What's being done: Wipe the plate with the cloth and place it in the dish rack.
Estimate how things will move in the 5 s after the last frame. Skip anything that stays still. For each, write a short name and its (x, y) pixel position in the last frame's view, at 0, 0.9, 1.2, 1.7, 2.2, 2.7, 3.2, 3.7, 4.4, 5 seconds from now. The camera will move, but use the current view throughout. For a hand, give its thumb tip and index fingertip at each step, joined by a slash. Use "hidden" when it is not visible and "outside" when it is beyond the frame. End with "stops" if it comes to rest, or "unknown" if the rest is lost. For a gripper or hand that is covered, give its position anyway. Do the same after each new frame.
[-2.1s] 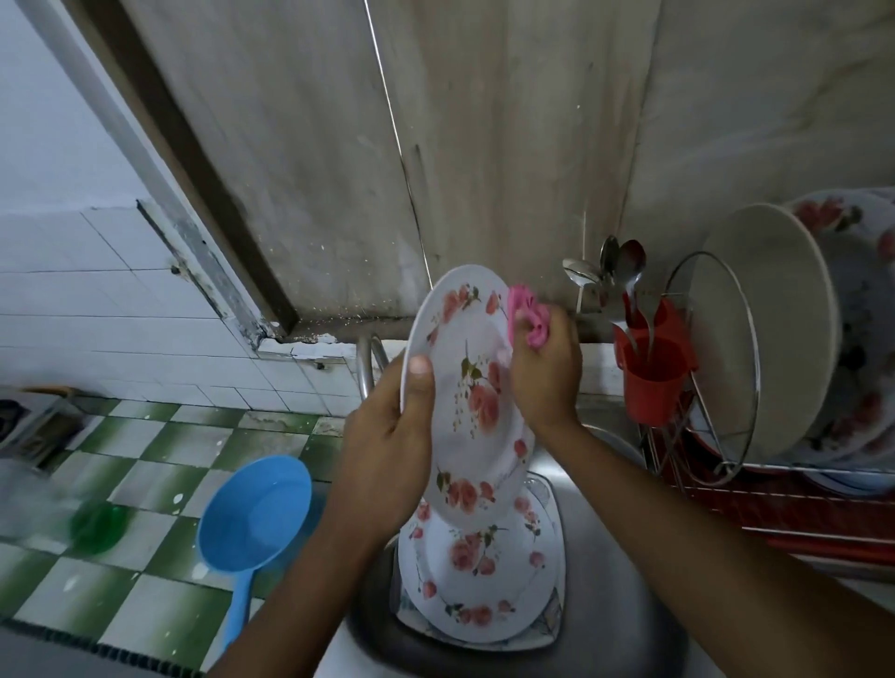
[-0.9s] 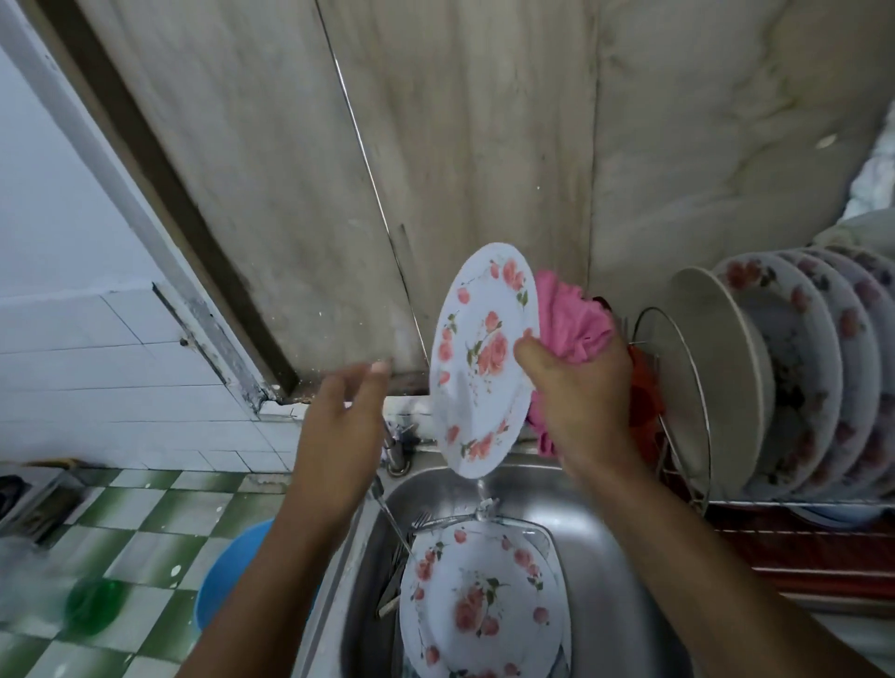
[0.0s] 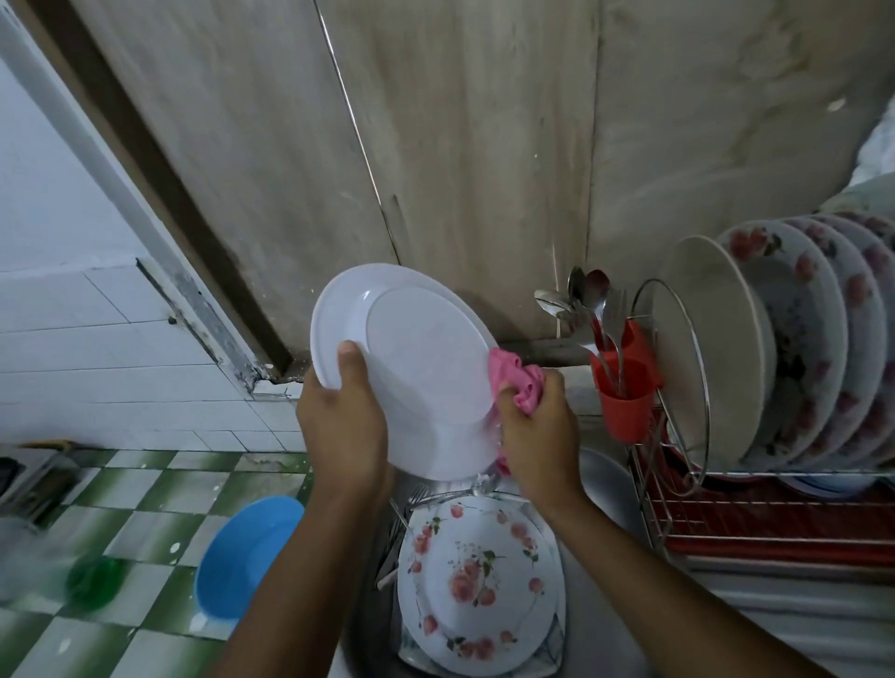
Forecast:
pink cloth: (513, 382) (389, 370) (461, 440) (464, 389) (457, 410) (473, 348) (367, 551) (472, 472) outside outside
round white plate with roses: (410, 370) (445, 465) (424, 403) (426, 407) (403, 396) (415, 511) (382, 432) (445, 396) outside outside
left hand: (338, 337)/(339, 341) (354, 362)/(414, 372) (337, 366)/(377, 395) (348, 360)/(394, 397) (301, 360)/(339, 377) (294, 417)/(353, 460) (256, 399)/(324, 408) (262, 335)/(335, 347) outside outside
right hand: (498, 389)/(508, 388) (383, 378)/(388, 356) (449, 451)/(462, 439) (453, 396)/(465, 395) (447, 413)/(462, 416) (472, 349)/(476, 361) (341, 563)/(363, 515) (450, 508)/(466, 440) outside outside

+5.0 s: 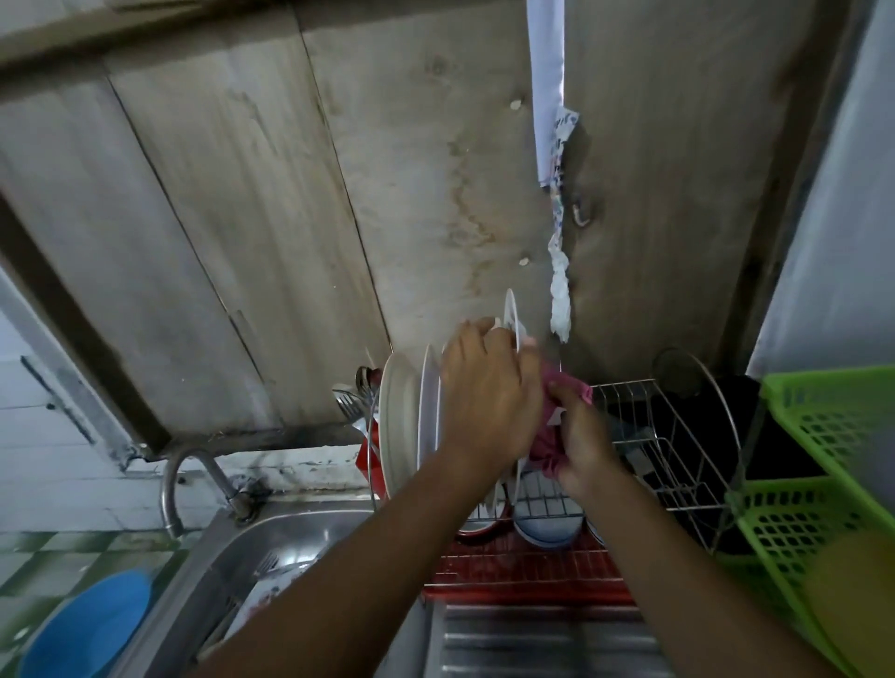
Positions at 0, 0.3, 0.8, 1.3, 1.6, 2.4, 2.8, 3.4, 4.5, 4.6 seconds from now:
pink cloth: (557, 412) (543, 424) (578, 305) (299, 427) (260, 531) (336, 607) (337, 615) (331, 617) (302, 530) (306, 540)
round white plate with roses: (516, 391) (510, 406) (520, 412) (520, 412) hidden hidden hidden hidden hidden hidden
round white plate with roses: (267, 642) (267, 642) (267, 642) (267, 642) (267, 642) (291, 648) (289, 652) (277, 659) (250, 544) (256, 556)
left hand: (524, 338)/(517, 352) (512, 369)/(497, 349) (531, 354)/(523, 318) (328, 485)/(340, 458) (243, 561)/(266, 552) (263, 663)/(219, 641) (254, 675)/(214, 639) (234, 677)/(199, 648) (233, 528)/(250, 504) (236, 544)/(254, 529)
right hand: (546, 386)/(532, 386) (531, 402)/(514, 408) (585, 272)/(566, 281) (302, 415)/(289, 438) (256, 508)/(253, 523) (332, 575)/(334, 582) (331, 583)/(333, 587) (325, 585)/(327, 589) (305, 498)/(293, 514) (309, 506)/(301, 522)

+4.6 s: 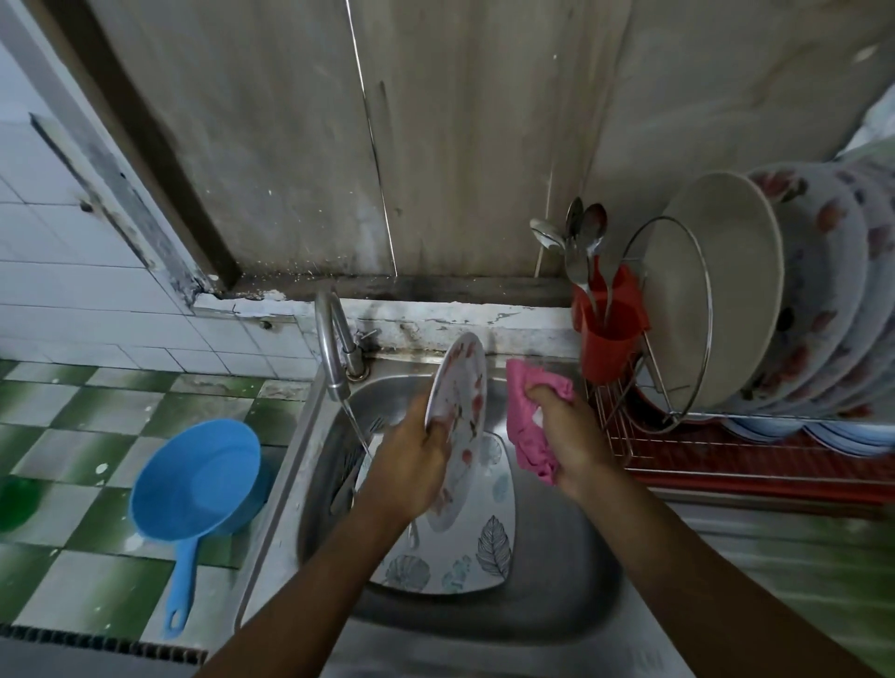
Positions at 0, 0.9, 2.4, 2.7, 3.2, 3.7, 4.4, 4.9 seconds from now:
pink cloth: (531, 417) (526, 417) (506, 345) (436, 308) (445, 360) (491, 360) (421, 277) (452, 396)
round white plate with roses: (456, 428) (473, 424) (457, 365) (445, 319) (421, 300) (430, 337) (432, 384) (414, 347)
left hand: (438, 413)/(445, 396) (448, 417)/(465, 385) (411, 314)/(447, 309) (394, 290)/(428, 274) (386, 295)/(409, 275) (385, 318)/(400, 282) (387, 335)/(404, 290) (362, 314)/(394, 303)
right hand: (534, 377)/(515, 394) (532, 389)/(517, 393) (499, 344)/(500, 346) (419, 309)/(417, 310) (418, 355)/(417, 351) (484, 362)/(487, 365) (413, 273)/(412, 280) (436, 401)/(441, 397)

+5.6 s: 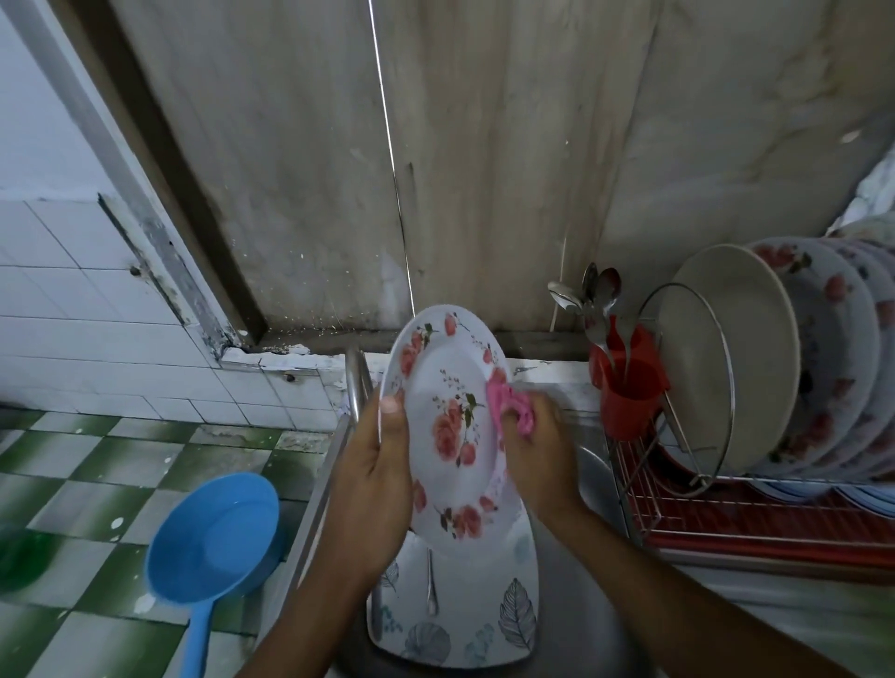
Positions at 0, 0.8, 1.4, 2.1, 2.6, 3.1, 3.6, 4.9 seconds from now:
pink cloth: (508, 405) (545, 443) (482, 360) (512, 349) (529, 345) (433, 303) (523, 345) (501, 366)
round white plate with roses: (452, 426) (414, 374) (461, 286) (421, 316) (438, 394) (464, 445) (456, 382) (407, 346)
left hand: (389, 399)/(425, 383) (283, 357)/(321, 333) (446, 254)/(482, 282) (336, 288)/(381, 316) (388, 354)/(408, 395) (374, 343)/(445, 390) (367, 314)/(414, 355) (319, 307)/(364, 310)
right hand: (503, 406)/(506, 412) (540, 344)/(500, 352) (463, 387)/(474, 334) (498, 351)/(506, 359) (526, 326)/(525, 339) (422, 312)/(432, 305) (517, 349)/(523, 360) (495, 366)/(498, 380)

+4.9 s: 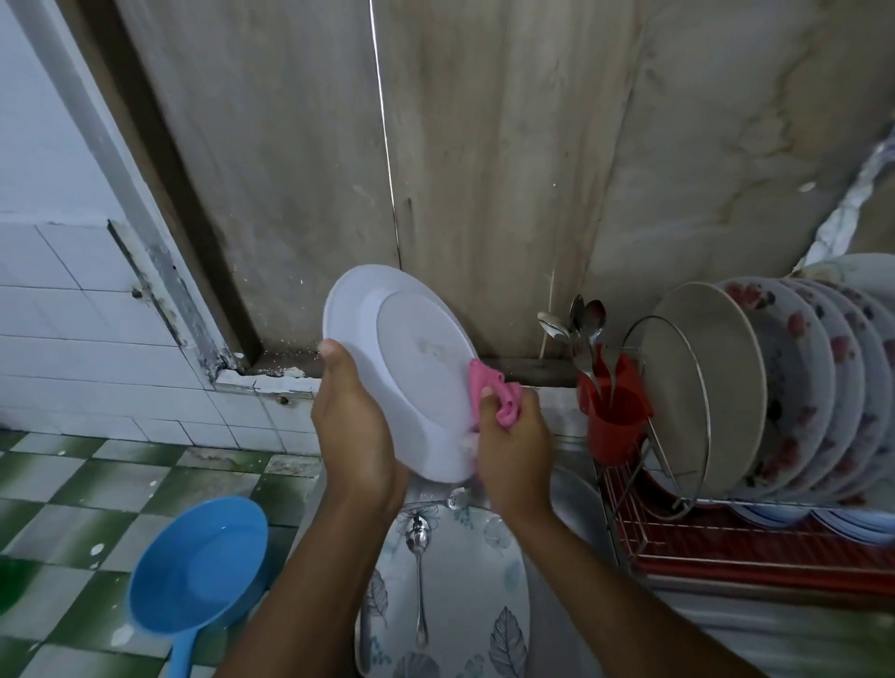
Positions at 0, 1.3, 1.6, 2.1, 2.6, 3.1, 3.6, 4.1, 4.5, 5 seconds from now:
pink cloth: (492, 391) (458, 405) (639, 252) outside outside outside outside outside outside (535, 490)
round white plate with roses: (406, 372) (411, 363) (533, 298) outside outside outside outside outside outside hidden
left hand: (324, 334)/(366, 337) (302, 311)/(349, 330) (364, 207)/(424, 233) outside outside outside outside outside outside (538, 509)/(545, 510)
right hand: (487, 391)/(489, 405) (447, 420)/(455, 392) (636, 262)/(644, 273) outside outside outside/(872, 356) outside/(871, 374) outside outside (513, 453)/(497, 480)

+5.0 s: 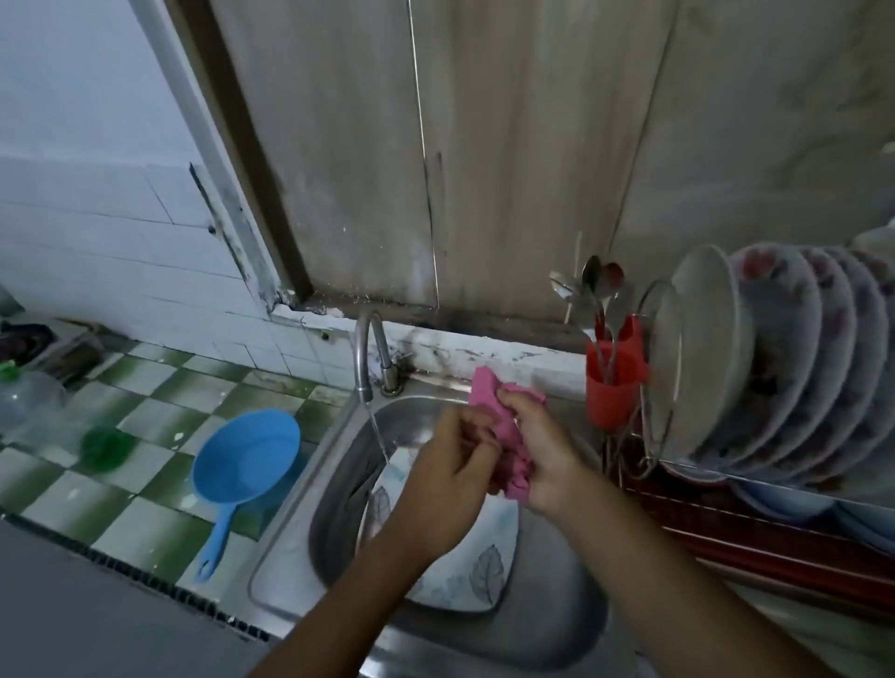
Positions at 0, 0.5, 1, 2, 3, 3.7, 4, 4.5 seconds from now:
pink cloth: (501, 426) (507, 511) (512, 520) (514, 531) (517, 498) (527, 492) (527, 481) (526, 484)
square plate with leaf pattern: (450, 542) (437, 528) (439, 524) (456, 522) (464, 411) (473, 398) (466, 349) (471, 407)
metal spoon: (412, 488) (412, 488) (412, 488) (463, 504) (476, 553) stops
left hand: (493, 438)/(499, 440) (403, 526)/(384, 546) (409, 530)/(370, 529) (417, 513)/(411, 533) (424, 412)/(435, 410) (429, 400)/(442, 408) (418, 361)/(427, 379) (428, 410)/(438, 419)
right hand: (492, 394)/(474, 416) (505, 474)/(502, 481) (511, 487)/(509, 490) (516, 498)/(513, 506) (514, 461)/(512, 466) (525, 455)/(521, 465) stops

